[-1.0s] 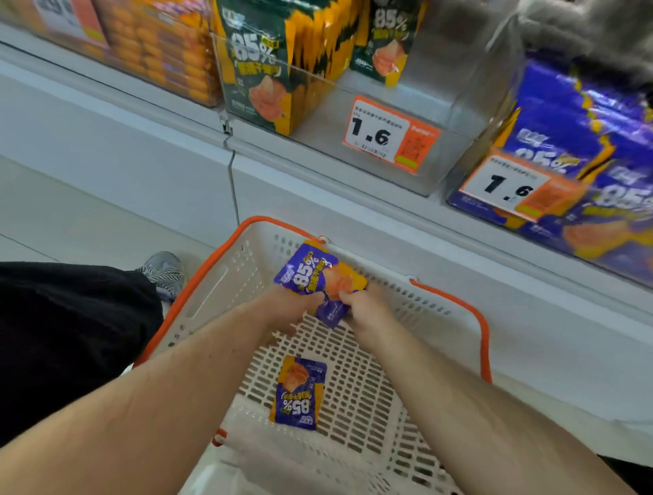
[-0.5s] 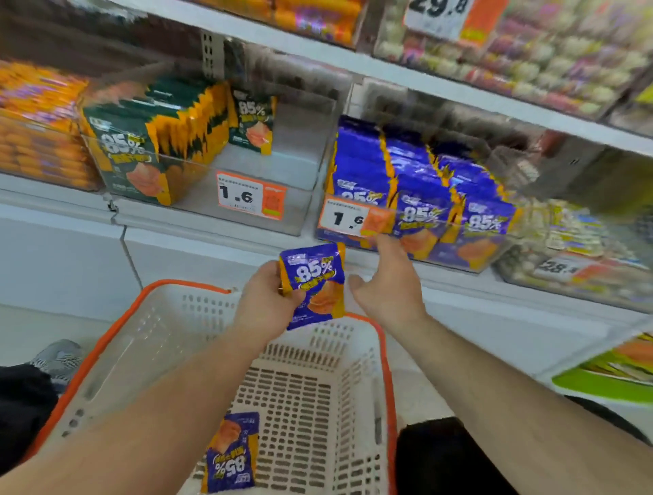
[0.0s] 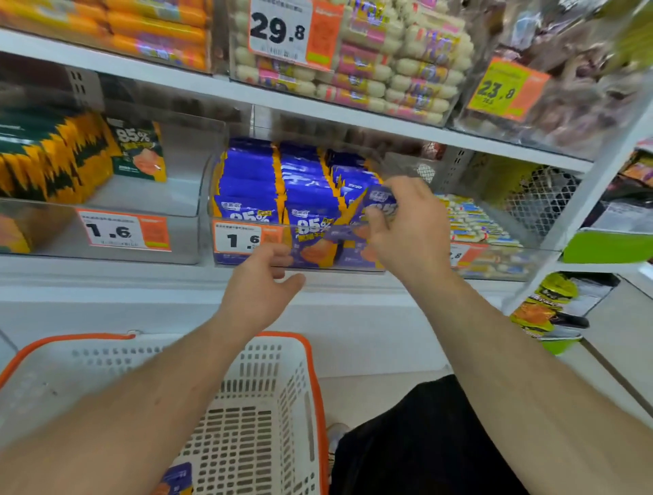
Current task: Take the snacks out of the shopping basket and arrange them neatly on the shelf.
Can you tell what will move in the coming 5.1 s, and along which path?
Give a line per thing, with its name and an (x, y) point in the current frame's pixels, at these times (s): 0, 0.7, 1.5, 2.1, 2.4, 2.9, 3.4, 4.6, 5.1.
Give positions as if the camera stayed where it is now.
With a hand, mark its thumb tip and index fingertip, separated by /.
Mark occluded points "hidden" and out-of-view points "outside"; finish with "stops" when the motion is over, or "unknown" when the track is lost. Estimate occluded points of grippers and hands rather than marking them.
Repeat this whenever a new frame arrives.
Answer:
purple 85% snack packet: (367, 214) (363, 227) hidden hidden hidden (371, 228) (371, 228) hidden hidden
purple 85% snack packet: (175, 482) (175, 482) (175, 482) outside (160, 419) (210, 314) (323, 259) hidden hidden
left hand: (303, 274)/(291, 251) (286, 302)/(281, 284) (116, 397)/(114, 381) (110, 419)/(110, 405) (135, 441)/(119, 468) (200, 336)/(202, 326) (313, 268)/(318, 270) (333, 170)/(331, 175) (328, 186)/(310, 170)
right hand: (372, 209)/(383, 194) (366, 218)/(373, 195) (169, 463)/(163, 444) outside/(168, 490) (186, 416)/(183, 411) (226, 330)/(223, 322) (322, 249)/(333, 235) (333, 178)/(350, 164) (334, 174)/(350, 168)

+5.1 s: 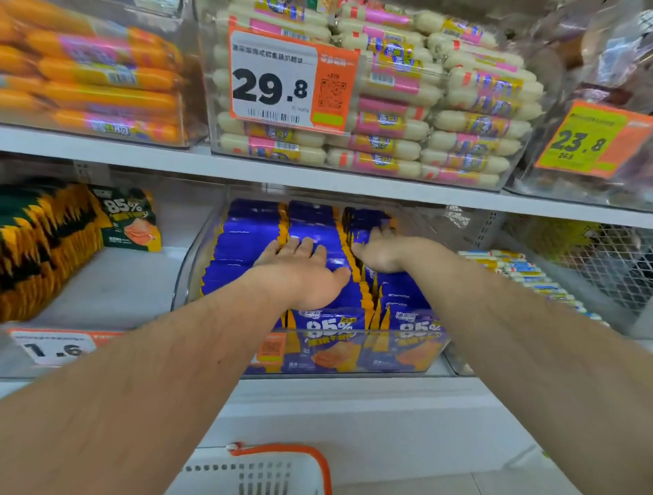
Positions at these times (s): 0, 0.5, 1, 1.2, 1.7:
right hand: (354, 241)/(373, 229) (350, 231)/(351, 223) (357, 242)/(361, 254) (370, 251)/(362, 240) (363, 273)/(359, 248)

